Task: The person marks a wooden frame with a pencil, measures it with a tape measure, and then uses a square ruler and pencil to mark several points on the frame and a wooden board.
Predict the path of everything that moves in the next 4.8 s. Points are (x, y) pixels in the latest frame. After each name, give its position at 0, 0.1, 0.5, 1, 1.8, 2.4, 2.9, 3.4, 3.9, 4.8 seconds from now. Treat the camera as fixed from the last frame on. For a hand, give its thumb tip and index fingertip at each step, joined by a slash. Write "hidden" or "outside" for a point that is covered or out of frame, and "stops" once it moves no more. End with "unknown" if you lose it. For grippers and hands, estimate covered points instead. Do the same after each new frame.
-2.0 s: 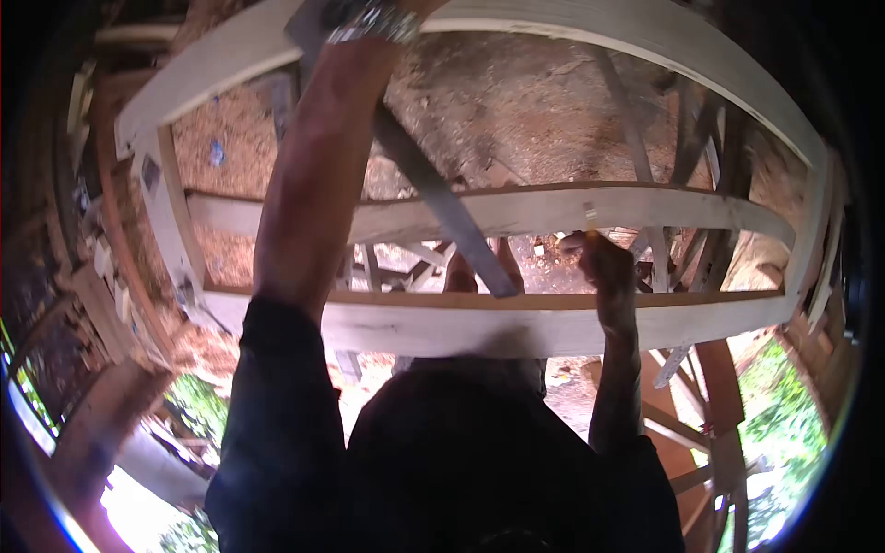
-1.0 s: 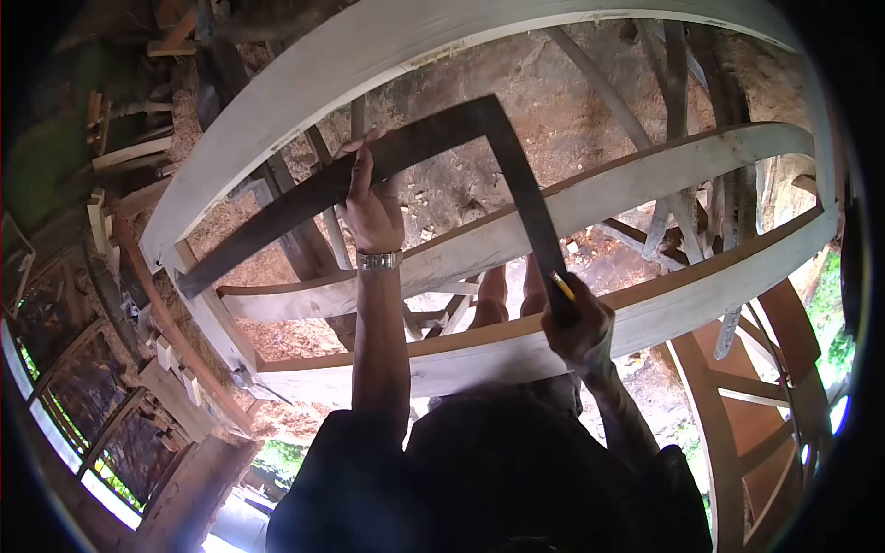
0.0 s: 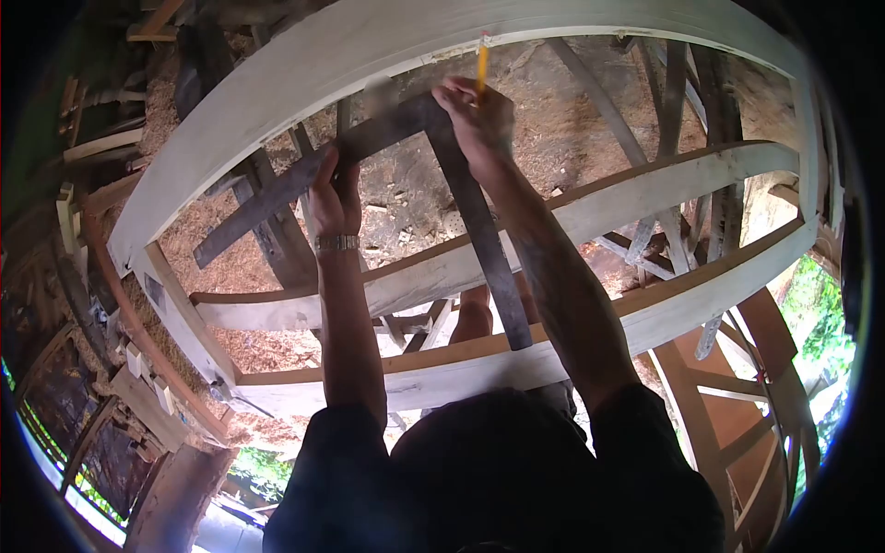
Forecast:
dark metal L-shaped square ruler: (418, 115) (414, 115) (415, 115) (437, 98) (415, 95) (403, 87) (403, 88) (403, 88) (396, 89) (389, 91)
yellow pencil: (483, 66) (468, 56) (491, 44) (478, 137) (477, 140) (481, 125) stops
left hand: (327, 151)/(329, 142) (325, 152)/(327, 142) (325, 155)/(325, 144) (341, 130)/(343, 120) (315, 180)/(304, 136) (278, 160)/(275, 92) (283, 163)/(278, 99) (282, 155)/(281, 101) (278, 159)/(275, 95) (269, 148)/(278, 99)
right hand: (435, 87)/(450, 82) (419, 75)/(438, 71) (443, 54)/(443, 53) (479, 148)/(487, 157) (463, 149)/(459, 181) (457, 137)/(473, 171) (455, 139)/(473, 171) (451, 135)/(470, 170) (448, 137)/(469, 173) (450, 136)/(470, 163)

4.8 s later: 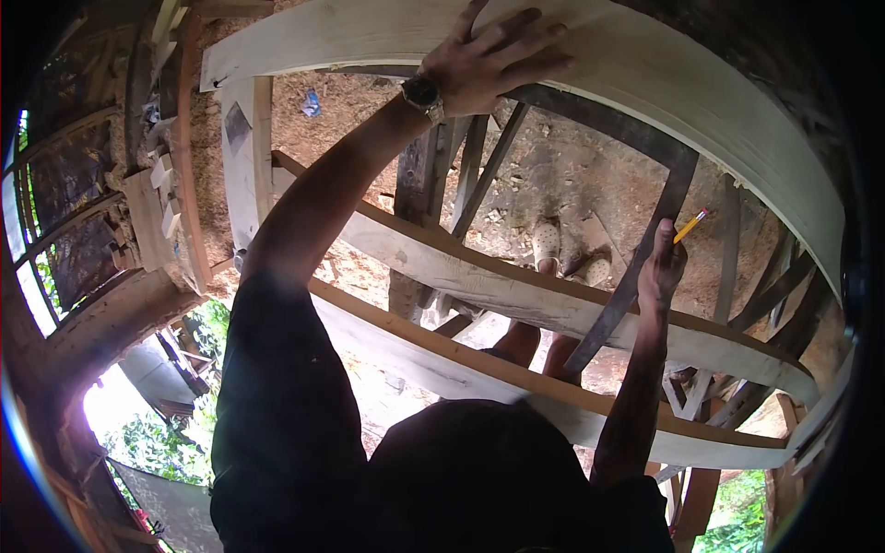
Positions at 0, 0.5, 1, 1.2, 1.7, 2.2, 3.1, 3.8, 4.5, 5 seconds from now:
left hand: (503, 83)/(570, 58) (515, 108)/(568, 107) (511, 99)/(564, 89) (508, 95)/(563, 87) (491, 109)/(538, 48) (489, 99)/(548, 53) (502, 89)/(560, 46) (510, 81)/(557, 44) stops

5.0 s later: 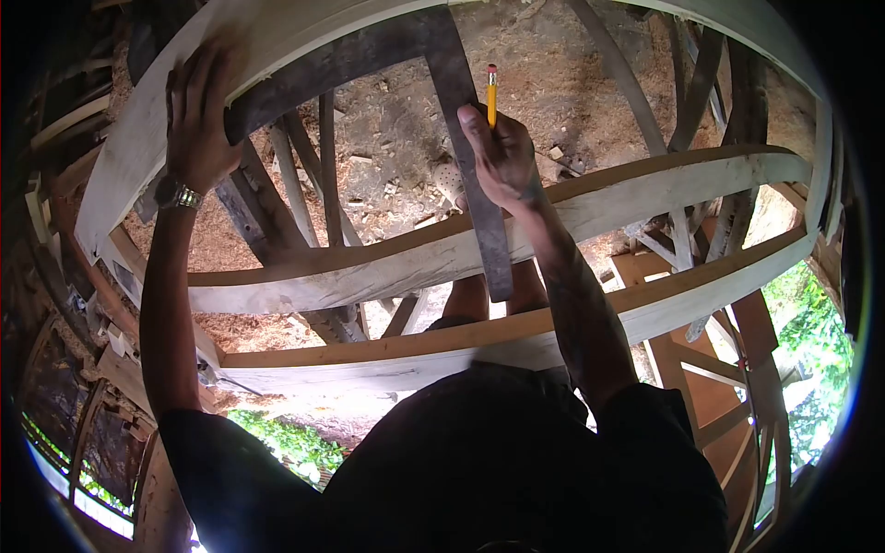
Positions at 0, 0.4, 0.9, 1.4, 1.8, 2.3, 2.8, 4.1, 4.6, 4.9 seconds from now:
dark metal L-shaped square ruler: (420, 33) (422, 34) (465, 144) (470, 169) (471, 174) (472, 173) (470, 164) (472, 25) (512, 21) (519, 22)
yellow pencil: (492, 98) (521, 106) (543, 284) (534, 295) (534, 293) (541, 302) (536, 292) (532, 129) (569, 132) (572, 132)
left hand: (237, 102)/(226, 49) (232, 112)/(229, 51) (237, 102)/(231, 52) (218, 106)/(214, 66) (213, 104)/(206, 77) (218, 102)/(209, 77) (232, 98)/(220, 54) (271, 102)/(272, 21) (295, 87)/(305, 9) (301, 83)/(304, 3)
right hand: (463, 110)/(468, 140) (499, 103)/(494, 128) (525, 264)/(535, 244) (525, 276)/(526, 250) (528, 275)/(524, 252) (529, 280)/(528, 259) (528, 274)/(524, 253) (526, 149)/(536, 113) (562, 144)/(567, 107) (565, 143)/(570, 107)

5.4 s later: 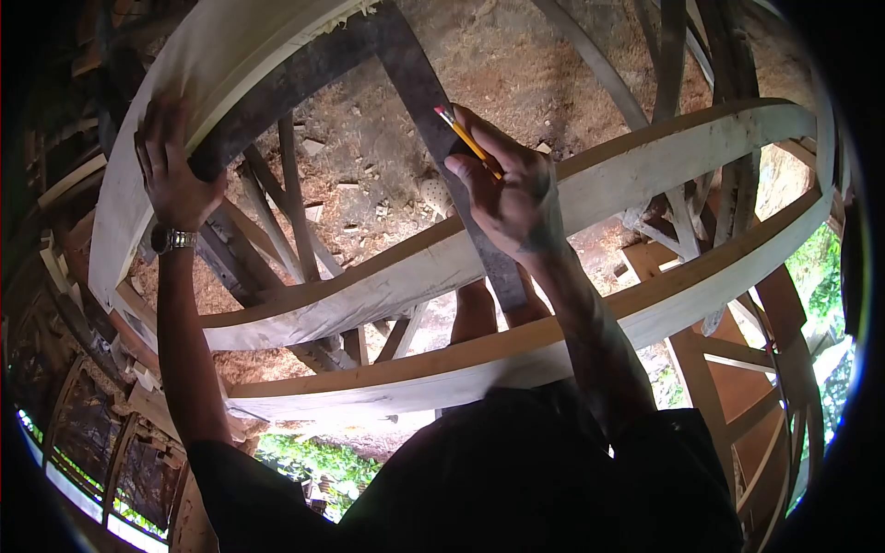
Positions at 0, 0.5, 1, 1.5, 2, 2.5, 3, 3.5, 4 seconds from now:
dark metal L-shaped square ruler: (376, 33) (377, 33) (425, 100) (461, 160) (474, 170) (479, 175) (475, 170) (465, 166) (453, 159)
yellow pencil: (469, 141) (468, 139) (572, 264) (537, 295) (539, 296) (540, 296) (543, 308) (540, 298) (623, 302)
left hand: (214, 156)/(183, 98) (216, 157)/(187, 97) (217, 148)/(190, 101) (216, 143)/(181, 107) (206, 144)/(176, 113) (202, 143)/(180, 116) (197, 144)/(175, 118) (199, 139)/(174, 109) (223, 145)/(186, 101)
right hand: (463, 152)/(459, 111) (460, 151)/(458, 112) (568, 245)/(549, 226) (526, 280)/(523, 244) (529, 277)/(522, 243) (529, 278)/(521, 250) (529, 285)/(525, 257) (524, 279)/(523, 251) (653, 283)/(601, 252)

